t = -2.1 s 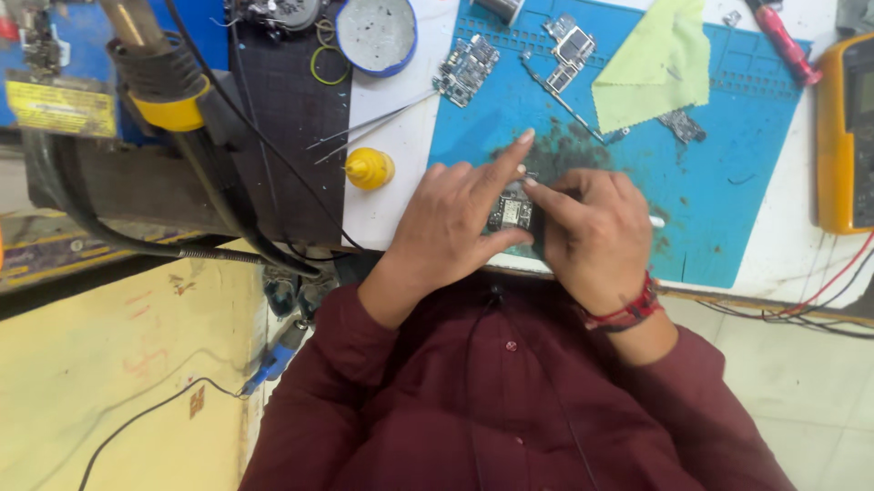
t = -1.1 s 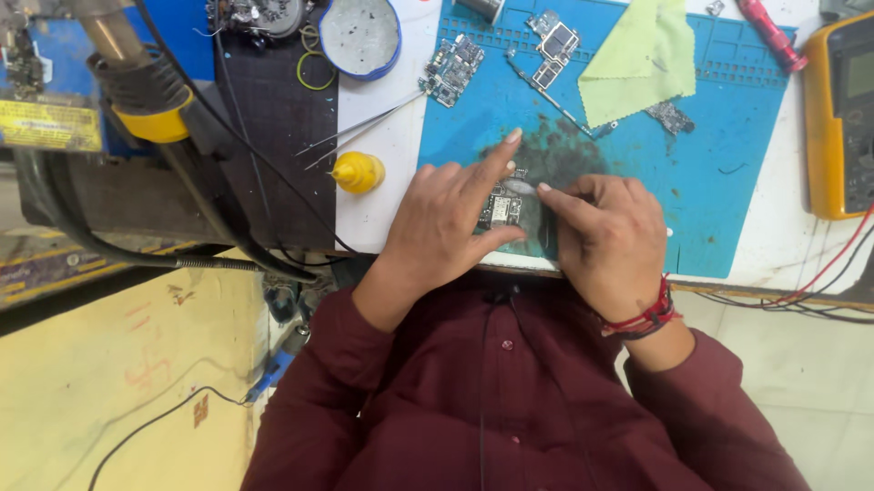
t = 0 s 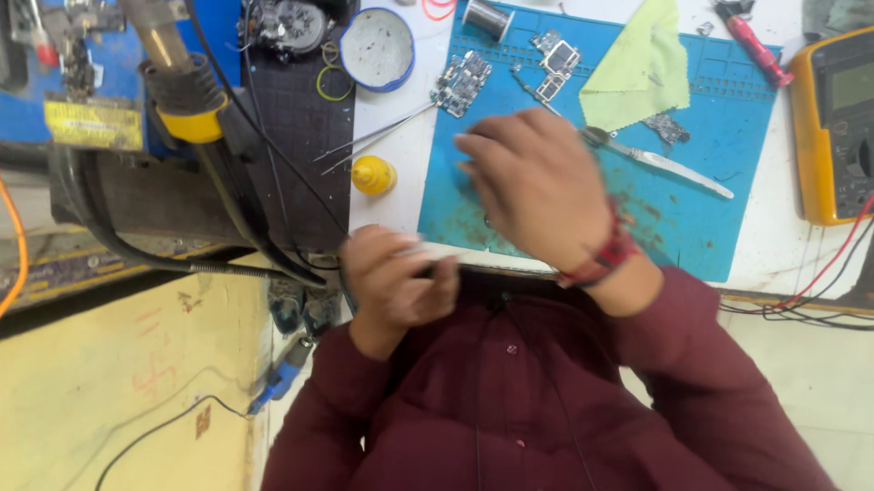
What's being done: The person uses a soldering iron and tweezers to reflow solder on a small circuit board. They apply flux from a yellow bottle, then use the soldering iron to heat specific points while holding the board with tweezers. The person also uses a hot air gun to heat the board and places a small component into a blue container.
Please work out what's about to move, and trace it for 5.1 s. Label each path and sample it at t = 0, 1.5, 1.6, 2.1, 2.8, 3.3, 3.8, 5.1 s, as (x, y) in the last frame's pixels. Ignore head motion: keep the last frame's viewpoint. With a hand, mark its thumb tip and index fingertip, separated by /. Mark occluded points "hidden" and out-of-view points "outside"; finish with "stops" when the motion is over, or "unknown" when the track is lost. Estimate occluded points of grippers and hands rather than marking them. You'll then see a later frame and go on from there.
metal tweezers: (378, 132) (446, 126) (561, 123) (666, 200) (603, 213) stops
yellow flux bottle: (373, 176) (389, 178) (402, 161) (395, 117) stops
left hand: (451, 248)/(420, 246) (410, 177)/(375, 146) (419, 166)/(388, 129) (425, 144)/(344, 96) (521, 229)/(502, 178) stops
right hand: (479, 169)/(469, 142) (463, 130)/(475, 123) (542, 121)/(557, 125) (621, 178)/(632, 181) (566, 204)/(572, 195) stops

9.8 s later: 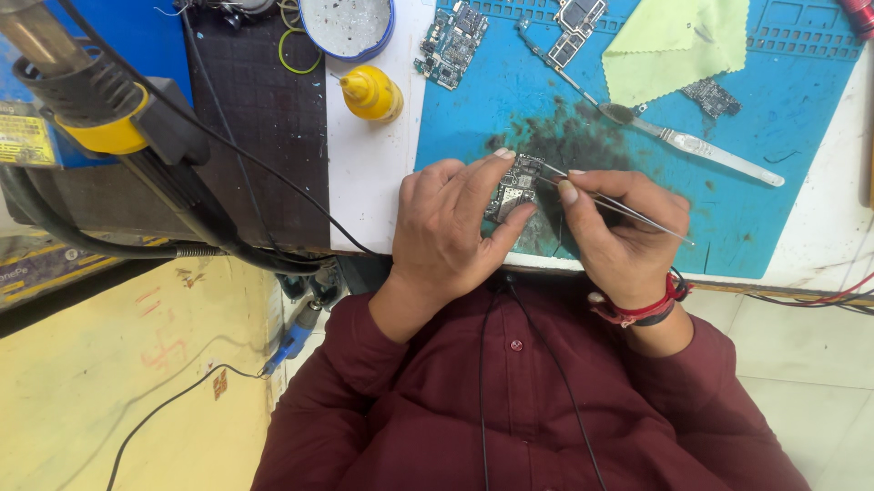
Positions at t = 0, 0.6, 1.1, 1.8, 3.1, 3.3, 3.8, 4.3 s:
metal tweezers: (612, 203) (609, 201) (614, 185) (603, 182) (606, 186) (610, 192) (570, 199) (577, 310)
yellow flux bottle: (370, 94) (370, 94) (370, 94) (376, 25) stops
black and yellow hot air gun: (108, 130) (108, 130) (108, 130) (108, 130) (51, 38) outside (613, 171) (480, 226)
left hand: (526, 207)/(504, 153) (526, 207)/(504, 153) (491, 191)/(447, 161) (405, 60)/outside (192, 179)/(146, 169) (196, 216)/(130, 201) (486, 314)/(488, 298) (392, 299)/(381, 196)
right hand: (571, 186)/(576, 177) (569, 184)/(573, 174) (574, 169)/(580, 162) (564, 166)/(570, 157) (576, 170)/(574, 145) (592, 194)/(588, 176) (531, 188)/(545, 175) (535, 263)/(560, 233)

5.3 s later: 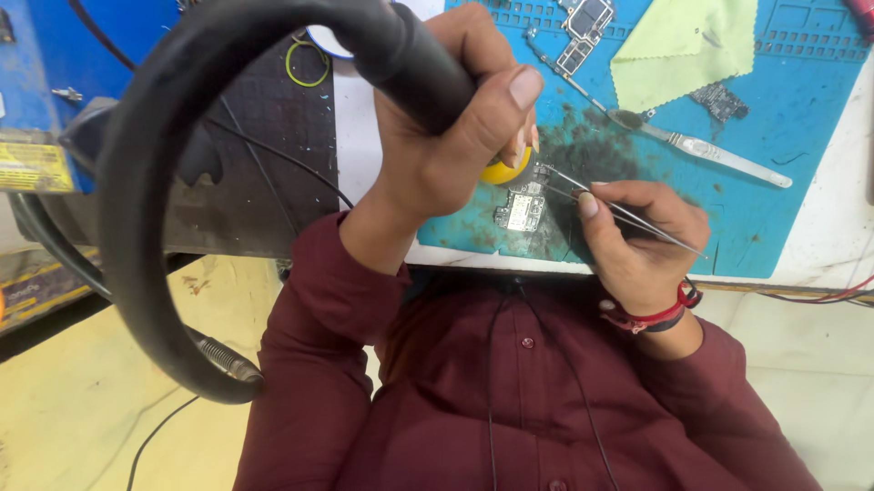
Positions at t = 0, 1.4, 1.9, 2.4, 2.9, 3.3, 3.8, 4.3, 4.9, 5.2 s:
left hand: (525, 79)/(495, 117) (514, 63)/(497, 94) (510, 65)/(495, 91) (512, 61)/(496, 92) (513, 64)/(494, 91) (512, 62)/(493, 89) (510, 63)/(494, 89) (509, 59)/(492, 91) (501, 57)/(487, 88) (499, 57)/(482, 87)

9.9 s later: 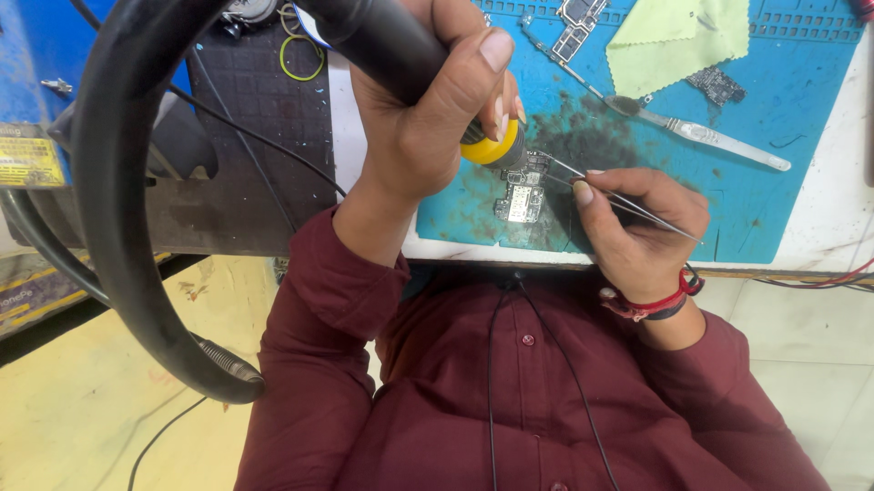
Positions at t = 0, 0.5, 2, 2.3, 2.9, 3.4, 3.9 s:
metal tweezers: (619, 199) (620, 200) (620, 201) (620, 200) (624, 202) (629, 186) (617, 173)
black and yellow hot air gun: (489, 140) (489, 142) (489, 144) (489, 143) (487, 143) (408, 314) (80, 78)
left hand: (494, 42)/(476, 72) (494, 46)/(480, 74) (496, 45)/(482, 78) (494, 44)/(481, 76) (491, 48)/(472, 82) (200, 405)/(285, 350) (27, 250)/(27, 134)
right hand: (586, 185)/(595, 179) (588, 185)/(595, 184) (587, 186)/(595, 186) (586, 186)/(595, 186) (590, 187)/(600, 186) (600, 169)/(607, 162) (591, 159)/(597, 153)

